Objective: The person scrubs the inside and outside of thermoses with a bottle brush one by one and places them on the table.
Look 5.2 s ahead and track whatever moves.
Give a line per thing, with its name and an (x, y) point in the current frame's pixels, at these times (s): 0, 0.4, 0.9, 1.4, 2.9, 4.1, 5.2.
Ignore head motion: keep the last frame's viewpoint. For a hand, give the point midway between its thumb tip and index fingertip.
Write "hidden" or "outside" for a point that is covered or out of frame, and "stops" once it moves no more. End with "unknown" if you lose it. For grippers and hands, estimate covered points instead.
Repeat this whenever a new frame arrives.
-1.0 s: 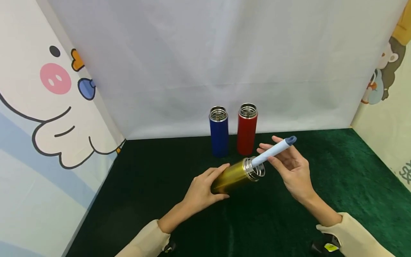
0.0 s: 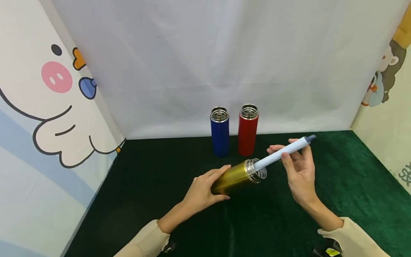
gold thermos: (237, 177) (236, 176) (233, 176) (231, 176) (231, 174) (229, 172) (232, 173)
light blue bottle brush with white sponge head: (261, 163) (281, 155) (287, 151) hidden (269, 148) (266, 149) (270, 151)
right hand: (277, 145) (304, 132) (310, 127) unknown

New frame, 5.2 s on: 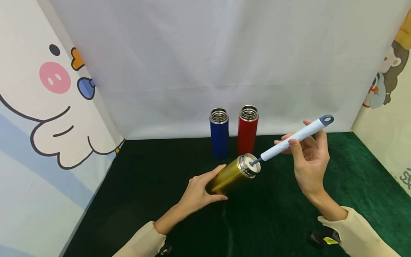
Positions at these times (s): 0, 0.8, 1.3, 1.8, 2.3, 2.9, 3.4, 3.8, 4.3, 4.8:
light blue bottle brush with white sponge head: (270, 153) (271, 153) (292, 144) (282, 145) (280, 149) (272, 154) (257, 162) (268, 155) (284, 146) (275, 149)
right hand: (289, 130) (296, 127) (321, 117) (309, 120) (304, 125) (293, 131) (260, 151) (291, 128) (314, 119) (300, 122)

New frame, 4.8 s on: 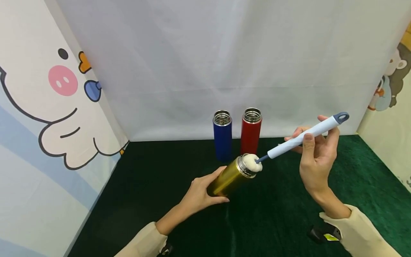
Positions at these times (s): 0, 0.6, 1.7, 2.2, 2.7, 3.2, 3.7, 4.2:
gold thermos: (232, 177) (234, 177) (235, 176) (237, 178) (236, 175) (238, 175) (241, 178) (238, 176)
light blue bottle brush with white sponge head: (278, 151) (263, 161) (275, 153) (298, 147) (334, 131) (315, 149) (301, 136) (316, 147)
right hand: (304, 125) (279, 138) (295, 129) (322, 120) (358, 108) (333, 123) (331, 117) (337, 120)

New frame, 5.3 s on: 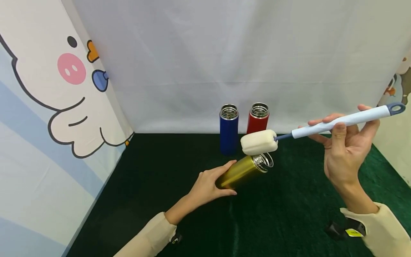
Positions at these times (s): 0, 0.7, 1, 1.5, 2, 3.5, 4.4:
gold thermos: (242, 171) (240, 168) (239, 167) (238, 171) (240, 174) (237, 180) (235, 175)
light blue bottle brush with white sponge head: (305, 131) (321, 147) (324, 150) (312, 138) (280, 142) (274, 147) (275, 166)
right hand: (339, 114) (349, 127) (355, 131) (339, 128) (297, 140) (285, 144) (283, 151)

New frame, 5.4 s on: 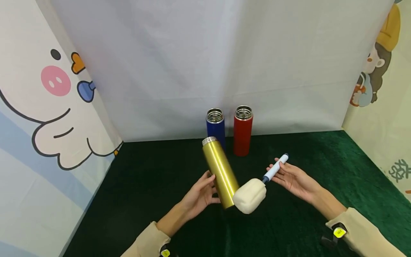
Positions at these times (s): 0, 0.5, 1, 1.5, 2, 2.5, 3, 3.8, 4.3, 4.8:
gold thermos: (221, 173) (230, 185) (221, 173) (226, 179) (227, 179) (222, 176) (229, 185) (225, 180) (228, 183) (225, 178)
light blue bottle brush with white sponge head: (268, 176) (263, 148) (268, 177) (263, 165) (262, 163) (268, 179) (261, 152) (266, 165) (263, 160) (268, 174)
left hand: (213, 169) (222, 177) (214, 169) (219, 173) (218, 173) (215, 170) (221, 178) (219, 174) stops
right hand: (271, 159) (270, 146) (271, 162) (268, 155) (268, 155) (269, 164) (267, 149) (269, 156) (268, 154) (270, 160)

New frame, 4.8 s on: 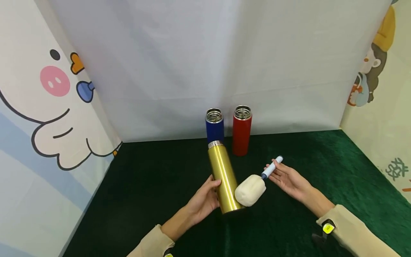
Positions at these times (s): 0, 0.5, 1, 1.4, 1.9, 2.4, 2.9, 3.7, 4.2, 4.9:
gold thermos: (225, 178) (229, 183) (222, 178) (231, 186) (225, 181) (228, 180) (227, 182) (231, 184) (225, 177) (232, 185)
light blue bottle brush with white sponge head: (266, 173) (258, 155) (267, 179) (261, 153) (264, 169) (261, 162) (260, 164) (258, 153) (266, 167) (257, 152)
right hand: (269, 159) (265, 150) (266, 163) (265, 148) (266, 159) (263, 154) (262, 155) (262, 148) (266, 156) (261, 148)

